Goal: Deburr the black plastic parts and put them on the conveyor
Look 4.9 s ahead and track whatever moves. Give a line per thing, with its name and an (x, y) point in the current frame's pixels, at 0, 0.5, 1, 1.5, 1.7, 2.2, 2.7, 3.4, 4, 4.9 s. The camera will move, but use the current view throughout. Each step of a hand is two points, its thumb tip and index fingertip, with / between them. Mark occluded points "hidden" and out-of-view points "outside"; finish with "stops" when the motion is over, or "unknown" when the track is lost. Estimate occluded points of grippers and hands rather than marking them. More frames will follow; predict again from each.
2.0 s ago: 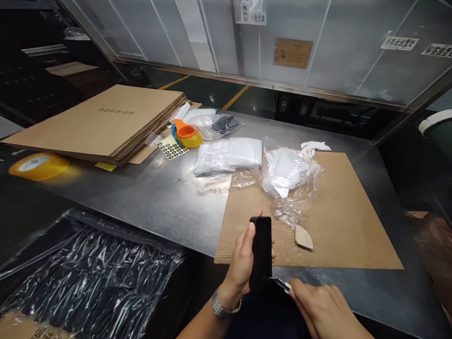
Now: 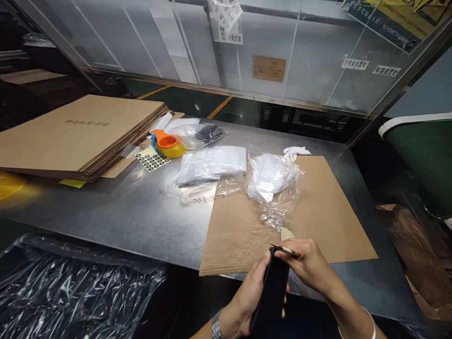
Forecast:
black plastic shell: (273, 290) (262, 271) (265, 279) (261, 285) (260, 270) (263, 242) (262, 235) (264, 232) (263, 240) (262, 254)
utility knife: (290, 251) (290, 260) (285, 255) (309, 241) (322, 228) hidden hidden hidden hidden (319, 239)
small clear plastic sleeve: hidden hidden hidden hidden hidden hidden hidden (274, 189) (276, 197) (267, 199)
left hand: (269, 250)/(288, 284) (253, 239)/(270, 240) (258, 245)/(266, 242) (257, 246)/(279, 267) (256, 239)/(273, 257) (260, 226)/(254, 215) (252, 228)/(251, 216) (262, 223)/(262, 213) (274, 208)/(274, 202) (263, 213)/(268, 204)
right hand: (278, 253)/(276, 263) (278, 267)/(275, 255) (272, 262)/(273, 251) (297, 231)/(297, 239) (319, 229)/(318, 226) (288, 209)/(285, 208) (268, 187)/(269, 182) (273, 186)/(275, 182) (275, 186)/(276, 184) (270, 211)/(264, 215)

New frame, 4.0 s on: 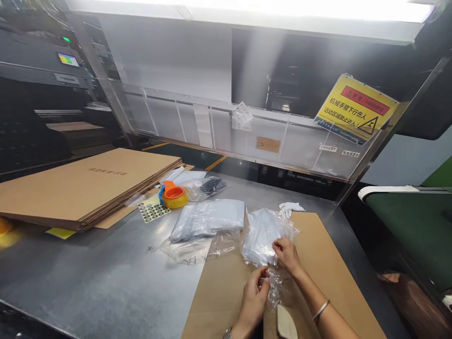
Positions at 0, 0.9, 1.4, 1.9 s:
black plastic shell: (257, 323) outside (253, 331) outside
small clear plastic sleeve: (272, 260) (263, 264) (217, 298) (225, 299)
left hand: (270, 276)/(270, 267) (259, 283)/(264, 270) (206, 312)/(210, 302) (216, 321)/(223, 312)
right hand: (271, 246)/(272, 243) (266, 280)/(260, 286) outside outside

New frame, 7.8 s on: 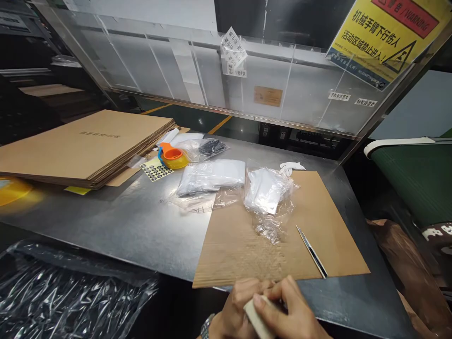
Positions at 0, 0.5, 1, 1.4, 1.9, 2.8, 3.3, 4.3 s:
black plastic shell: hidden (257, 291) (242, 270) (251, 301) (253, 306) (246, 280) (240, 278) (259, 294)
beige fan-shaped sanding block: (259, 318) (271, 276) (266, 276) (262, 276) (266, 273) (256, 295) (277, 259) (286, 245)
left hand: (271, 318)/(270, 313) (264, 309)/(263, 257) (235, 249)/(244, 237) (245, 261)/(270, 304) (245, 259)/(272, 266) (244, 250)/(257, 263) (238, 256)/(243, 245) (269, 307)/(256, 263)
right hand: (271, 317)/(262, 282) (275, 296)/(263, 264) unknown

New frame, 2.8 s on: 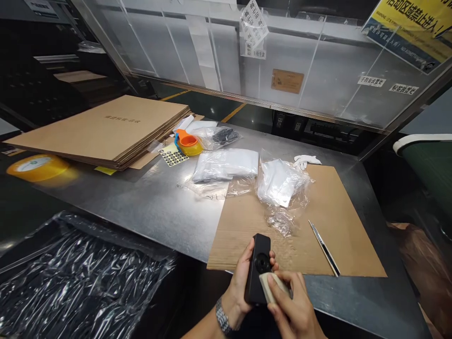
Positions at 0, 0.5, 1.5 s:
black plastic shell: (259, 268) (254, 266) (273, 283)
beige fan-shaped sanding block: (273, 285) (292, 252) (304, 240)
left hand: (257, 239)/(271, 254) (253, 245)/(258, 235) (284, 297)/(270, 253)
right hand: (274, 306)/(266, 279) (294, 262)/(291, 245) (285, 282)/(286, 281)

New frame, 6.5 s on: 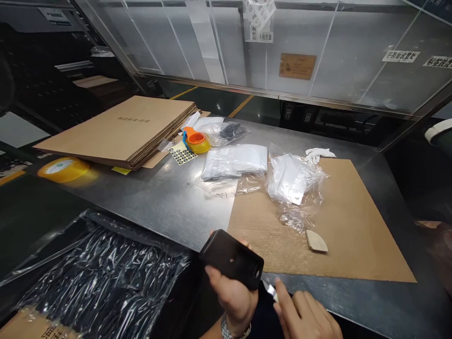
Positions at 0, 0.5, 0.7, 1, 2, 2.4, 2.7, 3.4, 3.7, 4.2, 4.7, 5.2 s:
black plastic shell: (232, 259) (243, 257) (250, 259) (249, 253) (275, 264) (275, 268) (275, 268) (274, 270) (261, 261) (258, 264) (258, 265) (262, 263)
utility knife: hidden (283, 302) (280, 303) (271, 326) (284, 293) (298, 313) (291, 331) (306, 330) (301, 296) (294, 303) (293, 301) (297, 300)
left hand: (204, 264)/(217, 234) (222, 249)/(249, 243) (229, 249)/(256, 247) (230, 243)/(254, 240) (267, 247)/(285, 261) (263, 243)/(282, 260) (265, 244)/(282, 262) (262, 244)/(281, 262) (245, 243)/(269, 249) (239, 247)/(267, 251) (240, 249)/(265, 249) (245, 243)/(270, 249)

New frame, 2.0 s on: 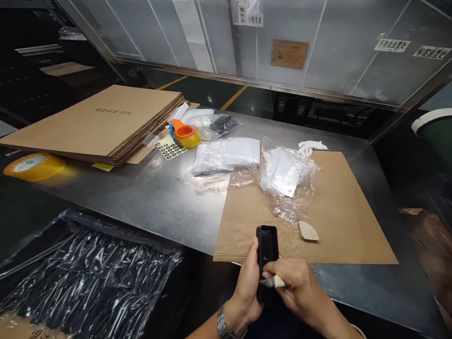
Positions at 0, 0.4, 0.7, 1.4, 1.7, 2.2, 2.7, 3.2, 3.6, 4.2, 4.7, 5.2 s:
black plastic shell: (268, 254) (267, 259) (268, 258) (266, 261) (253, 253) (250, 256) (250, 257) (254, 255) (256, 255) (254, 256) (261, 254) (259, 253)
utility knife: (276, 282) (289, 299) (282, 316) (296, 314) (292, 283) (285, 291) (285, 289) (289, 287) (285, 286) (288, 303) (297, 279) (299, 277)
left hand: (260, 239)/(277, 251) (255, 235)/(275, 251) (258, 236)/(274, 252) (255, 236)/(273, 252) (237, 236)/(261, 240) (230, 240)/(259, 243) (231, 242)/(257, 241) (237, 236)/(263, 241) (241, 234)/(264, 241) (238, 244)/(258, 240) (248, 232)/(270, 243) (245, 232)/(266, 241)
right hand: (268, 275)/(265, 283) (273, 295)/(265, 294) (273, 302)/(267, 314) (279, 300)/(278, 306) (297, 289)/(292, 291) (290, 298)/(286, 293) (290, 297)/(286, 286) (293, 290)/(298, 305) (289, 289)/(296, 303) (281, 287)/(282, 315) (284, 279)/(289, 293) (283, 270)/(292, 290)

